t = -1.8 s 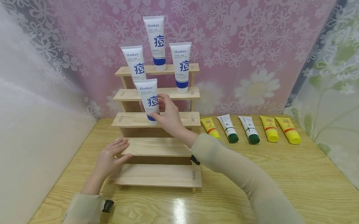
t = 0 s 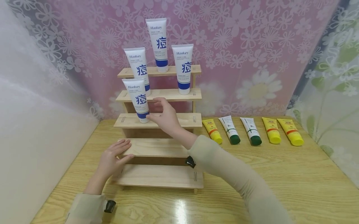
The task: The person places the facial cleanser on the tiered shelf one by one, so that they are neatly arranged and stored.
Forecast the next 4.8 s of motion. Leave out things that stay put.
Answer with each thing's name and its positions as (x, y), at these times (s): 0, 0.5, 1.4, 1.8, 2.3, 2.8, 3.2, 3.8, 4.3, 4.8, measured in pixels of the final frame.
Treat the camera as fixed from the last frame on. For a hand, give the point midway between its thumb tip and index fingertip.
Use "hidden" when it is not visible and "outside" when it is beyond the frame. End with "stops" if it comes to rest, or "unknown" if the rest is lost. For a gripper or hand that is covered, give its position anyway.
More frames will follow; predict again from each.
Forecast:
right hand: (154, 107) (173, 114) (209, 126) (220, 127) (221, 129) (218, 127) (217, 126) (218, 128) (216, 131) (215, 132)

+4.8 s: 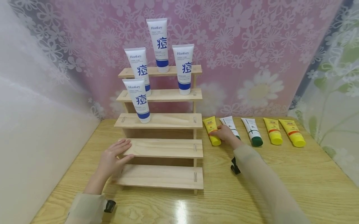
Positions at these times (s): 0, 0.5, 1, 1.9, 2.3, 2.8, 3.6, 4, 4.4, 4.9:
yellow cleanser tube: (212, 130) (216, 124) (219, 119) (222, 114) (220, 111) (211, 104) (186, 101) stops
right hand: (216, 133) (220, 127) (223, 123) (224, 119) (222, 116) (212, 111) (191, 107) (190, 108) (196, 110) (216, 117)

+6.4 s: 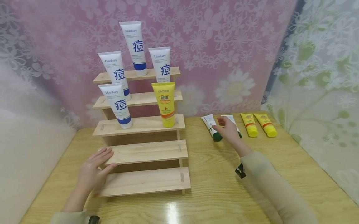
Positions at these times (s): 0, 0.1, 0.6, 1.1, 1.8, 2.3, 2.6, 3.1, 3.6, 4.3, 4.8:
white tube with green cap: (211, 128) (211, 128) (211, 128) (211, 127) (211, 127) (211, 127) (211, 126) (214, 125) (216, 128) (202, 135) (190, 136)
right hand: (218, 122) (219, 122) (220, 122) (218, 125) (216, 127) (217, 128) (216, 127) (218, 126) (219, 129) (206, 137) (194, 139)

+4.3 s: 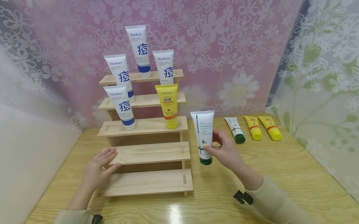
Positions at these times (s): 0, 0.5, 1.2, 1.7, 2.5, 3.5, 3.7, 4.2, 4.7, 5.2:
white tube with green cap: (204, 137) (191, 138) (168, 137) (148, 137) (129, 138) (122, 138) stops
right hand: (208, 139) (196, 141) (174, 140) (154, 140) (137, 140) (129, 139) (129, 140) (134, 139) (154, 139) (190, 136)

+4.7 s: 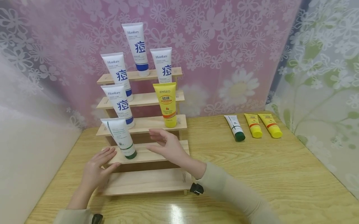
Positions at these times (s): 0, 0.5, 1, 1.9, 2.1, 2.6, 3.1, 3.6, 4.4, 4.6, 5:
white tube with green cap: (234, 128) (234, 128) (234, 128) (234, 128) (234, 128) (230, 128) (229, 126) (230, 127) (228, 128) stops
right hand: (153, 138) (190, 135) (221, 128) (240, 120) (240, 122) (240, 126) (238, 127) (239, 127) (237, 129) (236, 130) (235, 131)

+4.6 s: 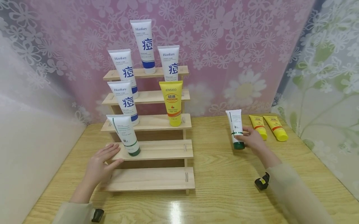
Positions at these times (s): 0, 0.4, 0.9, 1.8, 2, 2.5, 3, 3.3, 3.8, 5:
white tube with green cap: (236, 129) (236, 128) (231, 129) (217, 133) (213, 133) (202, 132) (190, 131) (183, 132) (176, 132) (172, 132)
right hand: (241, 131) (239, 133) (234, 134) (219, 138) (215, 138) (204, 137) (193, 137) (186, 137) (180, 138) (177, 138)

